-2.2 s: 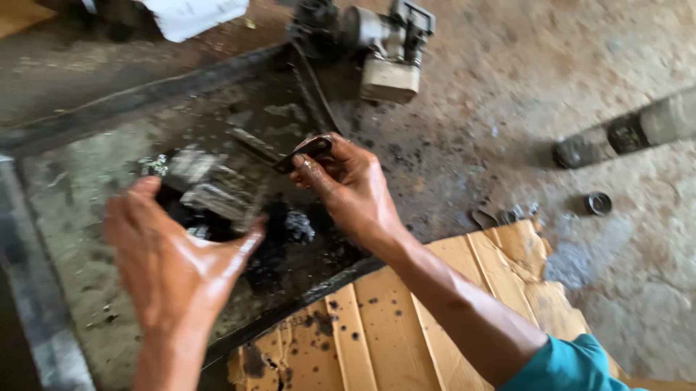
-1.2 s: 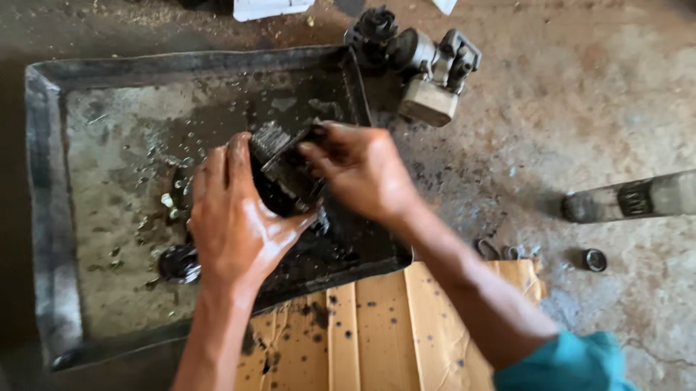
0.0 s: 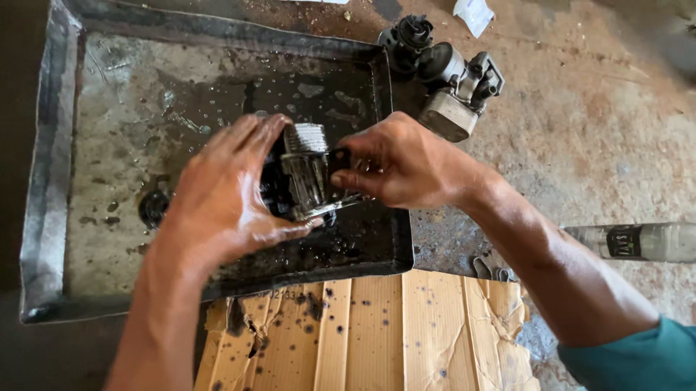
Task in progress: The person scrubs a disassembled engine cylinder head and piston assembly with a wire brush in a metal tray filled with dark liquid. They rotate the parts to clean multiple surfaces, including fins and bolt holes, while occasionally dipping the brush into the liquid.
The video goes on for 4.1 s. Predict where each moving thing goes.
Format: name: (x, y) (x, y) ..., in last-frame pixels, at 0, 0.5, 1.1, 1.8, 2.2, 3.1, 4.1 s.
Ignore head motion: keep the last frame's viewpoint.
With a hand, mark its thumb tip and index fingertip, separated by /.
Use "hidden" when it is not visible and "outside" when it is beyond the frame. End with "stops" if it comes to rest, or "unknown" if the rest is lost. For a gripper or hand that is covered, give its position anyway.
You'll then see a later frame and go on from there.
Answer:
small black-handled wire brush: (335, 161) (332, 133) (324, 141) (321, 170) (306, 151) (320, 168) (343, 149)
left hand: (303, 242)/(272, 112) (313, 235)/(266, 110) (313, 227)/(270, 118) (311, 231)/(269, 127) (312, 235)/(269, 121) (314, 240)/(282, 121) (311, 241)/(275, 119)
right hand: (335, 175)/(343, 180) (332, 147)/(328, 137) (330, 158)/(324, 152) (312, 181)/(306, 180) (314, 167)/(308, 162) (318, 175)/(312, 164) (345, 147)/(343, 153)

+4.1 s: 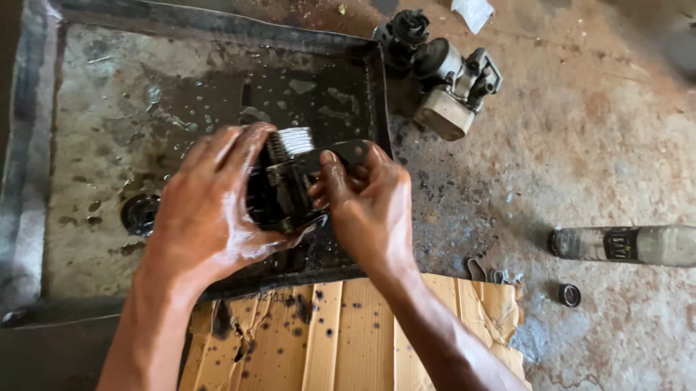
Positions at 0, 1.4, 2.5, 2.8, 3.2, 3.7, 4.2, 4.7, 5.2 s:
oily metal engine housing with fins: (281, 185) (301, 187) (298, 190) (299, 186) stops
small black-handled wire brush: (335, 154) (352, 125) (344, 139) (337, 135) (331, 136) (334, 131) (334, 134) (331, 136) (318, 139)
left hand: (298, 250)/(263, 119) (303, 246)/(272, 125) (299, 251)/(276, 127) (298, 252)/(269, 122) (301, 244)/(269, 126) (295, 237)/(269, 129) (303, 243)/(273, 123) (303, 237)/(275, 126) (307, 238)/(270, 122)
right hand: (337, 152)/(335, 158) (345, 132)/(354, 118) (340, 141)/(347, 130) (332, 140)/(339, 130) (332, 141)/(337, 130) (333, 138)/(339, 127) (337, 138)/(344, 127) (329, 143)/(336, 131) (329, 146)/(334, 136)

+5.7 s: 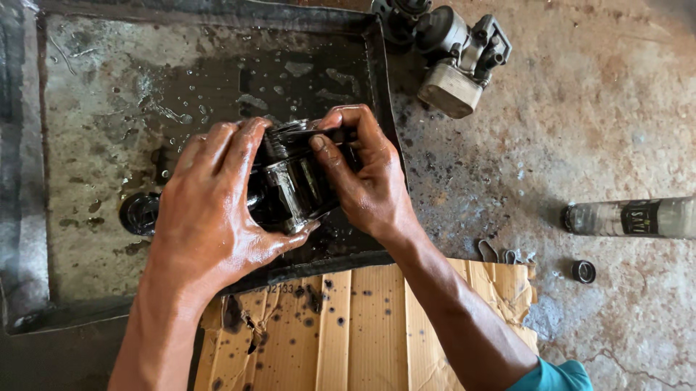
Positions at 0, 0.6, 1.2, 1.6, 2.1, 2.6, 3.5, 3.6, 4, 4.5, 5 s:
oily metal engine housing with fins: (289, 185) (288, 178) (297, 176) (297, 170) (279, 164) (278, 160) (269, 164) (270, 169) (278, 158) (280, 148) (280, 155)
small black-handled wire brush: (315, 134) (311, 128) (372, 145) (368, 151) (359, 162) (314, 189) (295, 147) (295, 146) (343, 162) (393, 168) (368, 119)
left hand: (304, 238)/(255, 120) (302, 234)/(254, 114) (301, 237)/(247, 110) (304, 232)/(246, 111) (297, 228)/(232, 94) (294, 231)/(233, 97) (302, 220)/(234, 97) (302, 221)/(233, 98) (304, 210)/(232, 93) (293, 208)/(221, 87) (294, 219)/(230, 88)
right hand: (319, 144)/(325, 131) (317, 140)/(325, 127) (356, 140)/(358, 128) (328, 209)/(317, 199) (360, 189)/(360, 161) (295, 192)/(280, 169) (315, 163)/(302, 133) (316, 161)/(293, 134) (334, 173)/(330, 150) (381, 179)/(376, 161) (339, 120)/(343, 104)

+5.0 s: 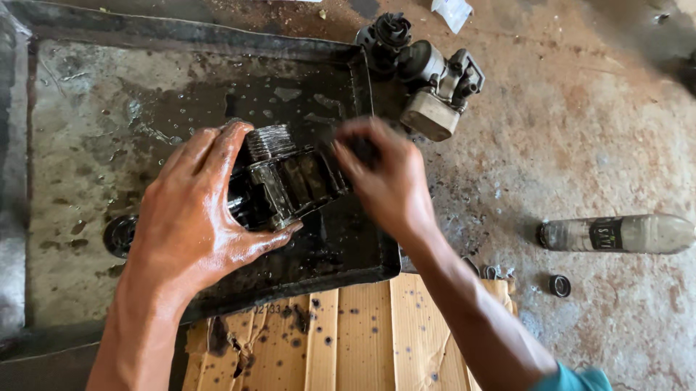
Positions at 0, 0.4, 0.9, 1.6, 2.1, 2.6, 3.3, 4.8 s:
oily metal engine housing with fins: (278, 182) (274, 160) (248, 158) (230, 225) (226, 210) (209, 191) (224, 218) (213, 180)
small black-handled wire brush: (357, 149) (372, 210) (339, 221) (328, 217) (357, 207) (235, 218) (237, 149) (310, 202)
left hand: (292, 241)/(235, 125) (284, 216)/(215, 116) (284, 213)/(187, 111) (213, 307)/(171, 132) (204, 265)/(187, 116) (175, 84)/(209, 108) (161, 118)/(208, 96) (111, 24)/(112, 117)
right hand: (331, 151)/(335, 137) (358, 221)/(358, 214) (342, 219)/(341, 207) (327, 230)/(335, 205) (352, 223)/(353, 208) (230, 247)/(223, 202) (238, 168)/(260, 138) (315, 210)/(310, 186)

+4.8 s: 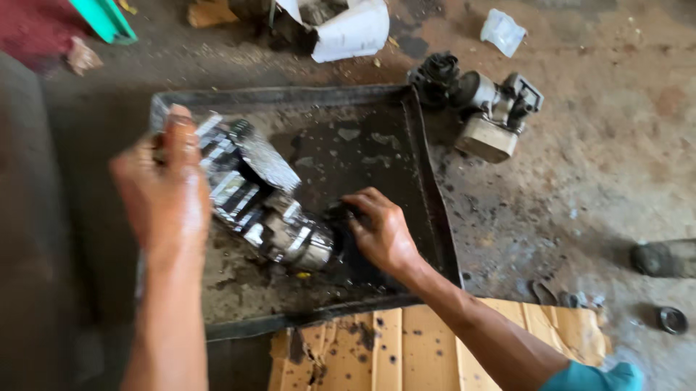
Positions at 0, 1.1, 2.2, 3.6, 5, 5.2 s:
oily metal engine housing with fins: (252, 195) (260, 191) (297, 227) (304, 196) (296, 206) (302, 212)
small black-handled wire brush: (346, 215) (389, 247) (344, 195) (342, 213) (347, 204) (352, 216)
left hand: (185, 103)/(190, 158) (204, 94)/(215, 148) (250, 189)/(247, 176) (268, 131)/(281, 119) (299, 136)/(298, 148) (272, 131)/(285, 156)
right hand: (351, 222)/(345, 201) (402, 252)/(397, 232) (347, 197)/(341, 195) (349, 235)/(341, 207) (333, 213)/(331, 203) (345, 232)/(331, 221)

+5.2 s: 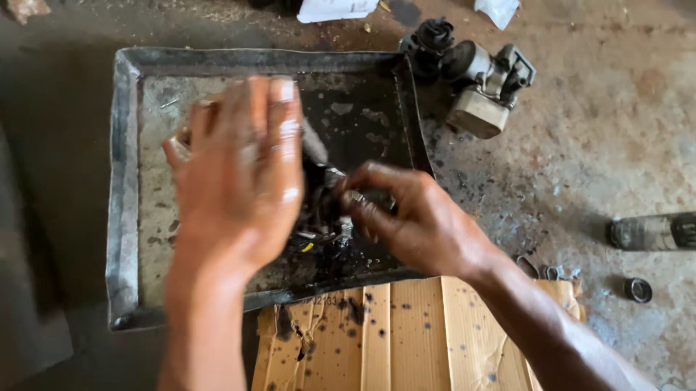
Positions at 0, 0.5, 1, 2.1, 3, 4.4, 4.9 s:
oily metal engine housing with fins: (310, 190) (329, 178) (324, 181) (309, 185) (289, 179) (296, 190) (297, 180)
small black-handled wire brush: (359, 195) (338, 190) (355, 186) (332, 194) (329, 185) (351, 150) (332, 174)
left hand: (281, 97)/(288, 128) (310, 124)/(318, 121) (290, 122)/(304, 110) (293, 128)/(306, 120) (238, 142)/(260, 128) (229, 135)/(291, 135) (235, 119)/(296, 135)
right hand: (352, 212)/(336, 200) (344, 203)/(331, 194) (353, 197)/(358, 190) (328, 204)/(321, 204) (328, 188)/(313, 194) (339, 163)/(337, 181) (322, 177)/(317, 192)

